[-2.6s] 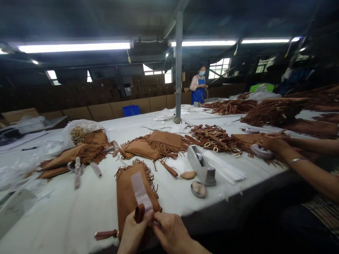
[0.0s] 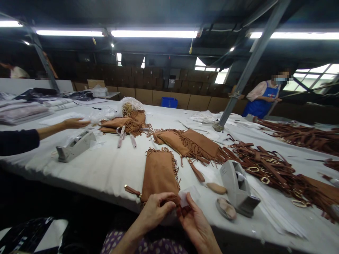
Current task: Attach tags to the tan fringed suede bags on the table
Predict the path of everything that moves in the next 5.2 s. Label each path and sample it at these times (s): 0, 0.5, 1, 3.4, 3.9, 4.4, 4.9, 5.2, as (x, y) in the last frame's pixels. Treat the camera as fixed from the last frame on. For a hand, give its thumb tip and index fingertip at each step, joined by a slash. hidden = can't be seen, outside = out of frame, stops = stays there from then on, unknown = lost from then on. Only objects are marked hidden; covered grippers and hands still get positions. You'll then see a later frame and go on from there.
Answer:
tan fringed suede bag with wrist strap: (160, 175) (159, 175) (160, 176) hidden (166, 180) stops
long white tissue paper strip: (189, 196) (186, 197) (183, 196) hidden hidden (138, 215) (145, 213) (147, 215)
left hand: (174, 203)/(176, 196) (173, 201)/(175, 205) (170, 202)/(169, 192) unknown
right hand: (186, 192)/(187, 194) (183, 192)/(184, 194) (176, 196)/(174, 196) unknown

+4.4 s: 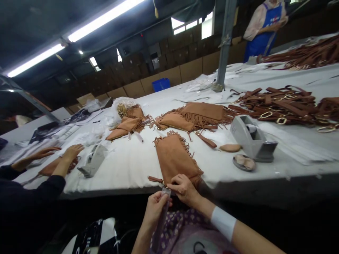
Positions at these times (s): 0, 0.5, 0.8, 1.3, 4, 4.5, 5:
long white tissue paper strip: (165, 198) (170, 194) (172, 195) (170, 194) hidden hidden (161, 193)
left hand: (170, 193)/(170, 197) (171, 186)/(172, 192) (171, 187)/(172, 188) (171, 184)/(172, 186) unknown
right hand: (171, 187)/(167, 187) (177, 185)/(169, 179) (177, 185)/(170, 178) (178, 187)/(171, 171) unknown

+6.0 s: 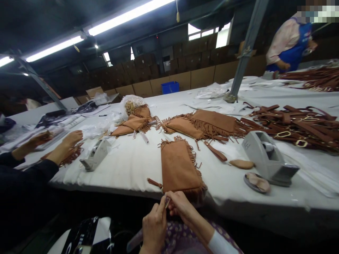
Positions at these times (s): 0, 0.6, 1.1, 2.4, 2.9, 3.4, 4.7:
long white tissue paper strip: (165, 205) (160, 210) (164, 207) hidden hidden hidden (164, 206)
small piece of clear tape: hidden hidden hidden hidden (304, 171) (309, 208) (166, 203)
left hand: (162, 207)/(165, 197) (150, 227)/(156, 212) (158, 203)/(159, 202) unknown
right hand: (165, 193)/(166, 203) (164, 194)/(164, 203) (165, 193)/(166, 204) (294, 157)/(291, 168) (304, 168)/(301, 171) (311, 205)/(311, 210) (164, 201)/(172, 212)

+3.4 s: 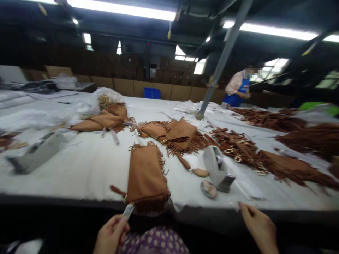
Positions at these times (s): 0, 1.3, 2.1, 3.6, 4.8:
long white tissue paper strip: hidden (125, 215) (123, 213) (117, 244) hidden
small piece of clear tape: (236, 205) (126, 211) hidden hidden hidden
right hand: (238, 203)/(237, 206) (125, 209)/(132, 221) (138, 207)/(141, 220) (128, 205)/(132, 217) (142, 190)/(140, 185)

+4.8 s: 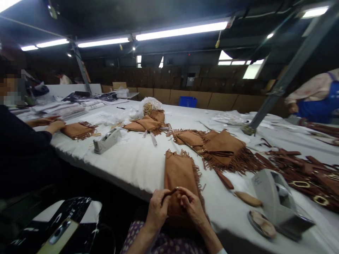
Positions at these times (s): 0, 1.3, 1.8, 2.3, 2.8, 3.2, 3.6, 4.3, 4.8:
tan fringed suede bag with wrist strap: (181, 182) (182, 189) stops
left hand: (167, 195)/(171, 194) (174, 200)/(172, 208) (174, 200)/(173, 206) (174, 201)/(173, 207) (173, 203)/(172, 206) stops
right hand: (179, 192)/(175, 188) (266, 220)/(264, 226) (264, 220)/(264, 225) (267, 230)/(264, 231) (270, 229)/(265, 233) (277, 225)/(272, 227) (278, 231)/(273, 232) (263, 224)/(266, 231) (272, 241)/(252, 221)

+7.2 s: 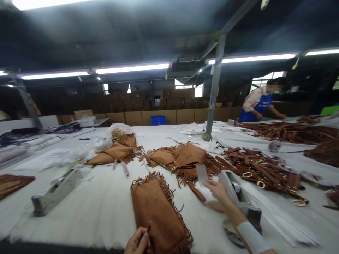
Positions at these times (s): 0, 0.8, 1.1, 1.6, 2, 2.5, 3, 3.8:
tan fringed suede bag with wrist strap: (158, 214) (153, 211) (151, 212) (153, 211) (152, 212) (153, 211) (154, 214) (154, 214)
short white tissue paper strip: (202, 176) (149, 225) (160, 215) (153, 215) (149, 218) (150, 219) (139, 251) outside
left hand: (149, 229)/(151, 237) (146, 230)/(150, 235) (144, 231)/(147, 236) (145, 235)/(149, 238) (145, 234)/(149, 239) outside/(144, 246) outside/(137, 248) outside
right hand: (202, 181)/(202, 185) (147, 243)/(149, 253) (156, 216)/(156, 225) (149, 219)/(151, 226) (142, 233)/(143, 235) (143, 233)/(143, 235) outside/(139, 251) outside

